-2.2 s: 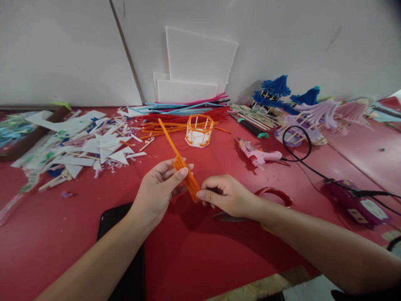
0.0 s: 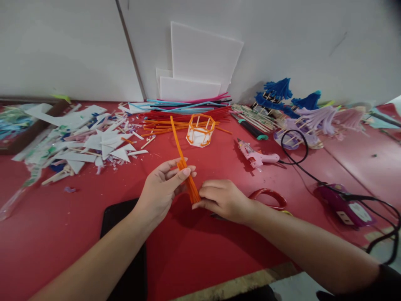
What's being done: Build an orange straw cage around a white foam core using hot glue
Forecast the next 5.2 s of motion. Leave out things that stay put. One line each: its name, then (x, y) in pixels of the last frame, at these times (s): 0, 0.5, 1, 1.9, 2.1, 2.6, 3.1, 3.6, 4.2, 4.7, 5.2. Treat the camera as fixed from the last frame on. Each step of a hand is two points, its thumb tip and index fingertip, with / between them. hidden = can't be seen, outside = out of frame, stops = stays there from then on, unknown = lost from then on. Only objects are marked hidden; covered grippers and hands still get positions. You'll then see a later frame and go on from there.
scissors with yellow and red handles: (260, 206) (260, 206) (260, 206) (267, 198) (263, 197) (263, 198) (262, 201) (262, 216) (253, 207) stops
bunch of short orange pipe cleaners: (190, 182) (189, 179) (183, 180) (188, 193) (193, 201) (194, 206) (194, 208) (191, 199) (196, 174) (198, 187) (214, 177)
long orange pipe cleaner: (177, 139) (177, 135) (185, 139) (194, 148) (201, 152) (207, 155) (208, 156) (196, 150) (184, 124) (172, 127) (172, 127)
left hand: (193, 169)/(184, 163) (193, 169)/(183, 161) (191, 171)/(184, 155) (201, 188)/(201, 169) (204, 197)/(207, 176) (206, 201)/(209, 180) (206, 204)/(210, 182) (201, 193)/(202, 171) (202, 180)/(195, 156) (175, 145)/(173, 137) (195, 142)/(174, 111)
right hand: (193, 208)/(200, 206) (191, 212)/(198, 206) (279, 215)/(267, 212) (256, 215)/(274, 211) (252, 216)/(270, 213) (253, 214)/(277, 211) (253, 220)/(277, 214) (247, 224)/(267, 223) (194, 193)/(185, 187) (208, 192)/(199, 192) (220, 183)/(213, 181)

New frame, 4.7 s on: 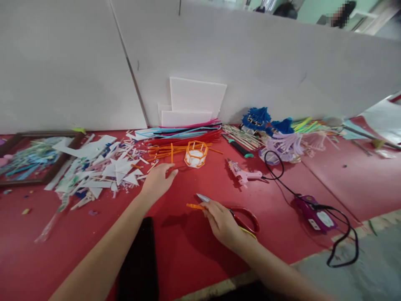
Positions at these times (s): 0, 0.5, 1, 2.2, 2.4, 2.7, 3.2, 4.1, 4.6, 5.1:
orange octagonal cage with white foam base: (196, 155) (196, 155) (191, 155) (188, 186) (190, 189) (192, 192) (193, 192) (180, 182) stops
pink hot glue gun: (242, 174) (242, 174) (242, 174) (230, 197) (230, 199) (231, 203) (231, 204) (226, 207) stops
bunch of short orange pipe cleaners: (197, 207) (210, 197) (209, 213) stops
left hand: (177, 169)/(175, 162) (194, 166)/(176, 142) (196, 162)/(177, 141) (190, 199)/(177, 178) (191, 202)/(182, 178) (193, 202)/(189, 180) (193, 201)/(190, 183) (189, 193)/(167, 174) (188, 194)/(166, 175) (185, 193)/(164, 175)
right hand: (206, 209)/(198, 209) (216, 200)/(210, 198) (238, 186)/(230, 179) (223, 193)/(222, 188) unknown

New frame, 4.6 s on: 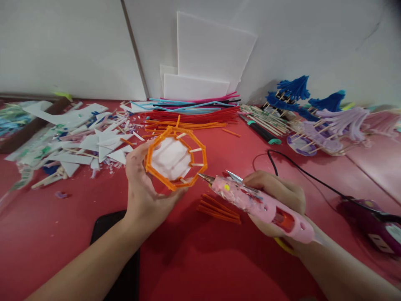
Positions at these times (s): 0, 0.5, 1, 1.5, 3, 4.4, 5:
orange octagonal cage with white foam base: (176, 159) (175, 160) (182, 162) (188, 170) (206, 214) stops
pink hot glue gun: (260, 207) (257, 206) (251, 169) (262, 170) stops
bunch of short orange pipe cleaners: (219, 210) (219, 210) (219, 210) (221, 192) (230, 177) stops
short orange pipe cleaner: hidden hidden hidden hidden (213, 201) (207, 205) (208, 208)
left hand: (190, 180)/(154, 143) (185, 178)/(151, 143) (191, 181)/(166, 150) (194, 188)/(166, 152) (164, 205)/(169, 205) (177, 202)/(174, 206) (177, 203)/(175, 210)
right hand: (247, 193)/(248, 197) (246, 194)/(248, 198) (272, 171)/(256, 160) (236, 202)/(229, 206) (253, 208)/(245, 199) (238, 205)/(240, 210) (237, 209)/(239, 215)

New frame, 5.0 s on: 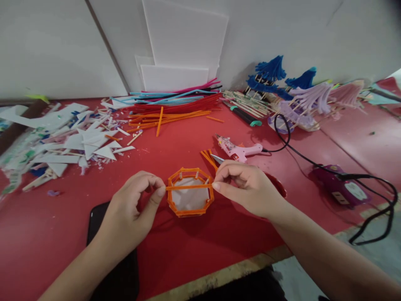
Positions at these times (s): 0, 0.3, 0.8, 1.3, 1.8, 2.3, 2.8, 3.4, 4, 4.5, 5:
orange octagonal cage with white foam base: (190, 193) (190, 193) (190, 194) (191, 195) (191, 195) (191, 195) (195, 196) (195, 200) (190, 201) (187, 225) (195, 243)
short orange pipe cleaner: (189, 187) (189, 188) (190, 190) (190, 192) (189, 190) (190, 191) (193, 192) (192, 197) (188, 199) (188, 228) (198, 250)
left hand: (161, 186)/(161, 193) (162, 188)/(162, 194) (162, 189)/(163, 196) (163, 194)/(163, 198) (162, 192)/(163, 198) (164, 193)/(165, 198) (166, 189)/(160, 189) (170, 194)/(164, 190) (167, 193)/(173, 180) (172, 189)/(175, 192) (187, 208)/(185, 212)
right hand: (215, 185)/(217, 189) (215, 186)/(217, 190) (215, 186)/(217, 191) (214, 186)/(216, 190) (215, 185)/(216, 191) (215, 186)/(216, 191) (212, 179)/(224, 192) (209, 186)/(216, 192) (208, 184)/(205, 182) (201, 188)/(196, 184) (190, 204)/(193, 205)

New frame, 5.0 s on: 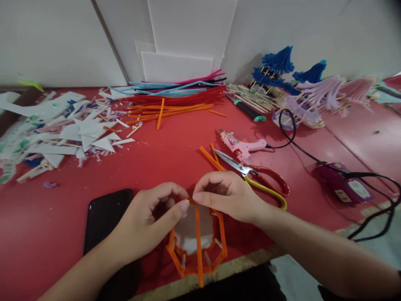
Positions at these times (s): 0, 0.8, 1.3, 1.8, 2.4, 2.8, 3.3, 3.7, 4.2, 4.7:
orange octagonal cage with white foam base: (197, 237) (197, 243) (198, 242) (192, 193) (193, 195) (191, 203) (192, 197) stops
short orange pipe cleaner: (199, 245) (201, 249) (201, 250) (195, 189) (197, 192) (196, 199) (193, 193) stops
left hand: (188, 203)/(186, 207) (189, 206)/(185, 219) (189, 205)/(185, 215) (170, 180)/(168, 194) (176, 182)/(171, 196) (173, 188)/(169, 204) (172, 188)/(169, 203) (174, 187)/(171, 203) (174, 190)/(168, 209) (175, 190)/(167, 206)
right hand: (192, 198)/(195, 200) (191, 200)/(197, 206) (189, 203)/(194, 208) (214, 170)/(217, 177) (220, 164)/(231, 183) (217, 182)/(222, 197) (210, 189)/(218, 206) (209, 191)/(218, 198) (210, 191)/(221, 199) (210, 189)/(217, 197)

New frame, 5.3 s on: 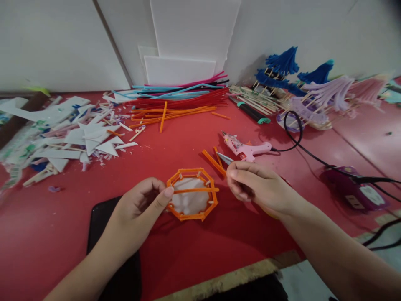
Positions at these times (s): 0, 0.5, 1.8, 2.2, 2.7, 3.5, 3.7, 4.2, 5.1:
orange octagonal cage with white foam base: (191, 195) (194, 192) (197, 196) (197, 196) (197, 196) (197, 197) (198, 196) (204, 200) (205, 202)
short orange pipe cleaner: (195, 191) (196, 188) (197, 189) (197, 189) (196, 190) (196, 191) (197, 192) (205, 200) (206, 202)
short orange pipe cleaner: hidden hidden hidden hidden hidden hidden hidden (212, 151) (201, 192)
left hand: (173, 190)/(167, 201) (169, 190)/(170, 200) (148, 189)/(155, 186) (165, 189)/(172, 189) (196, 190)/(183, 211) (176, 198)/(186, 170) (176, 197)/(181, 180) (190, 225)/(178, 185) (184, 188)/(176, 203)
right hand: (226, 172)/(236, 186) (223, 175)/(227, 181) (228, 167)/(229, 177) (225, 174)/(228, 178) (229, 201)/(198, 184) (263, 145)/(246, 134) (233, 154)/(227, 153) (224, 156)/(219, 157) (219, 193)/(221, 198)

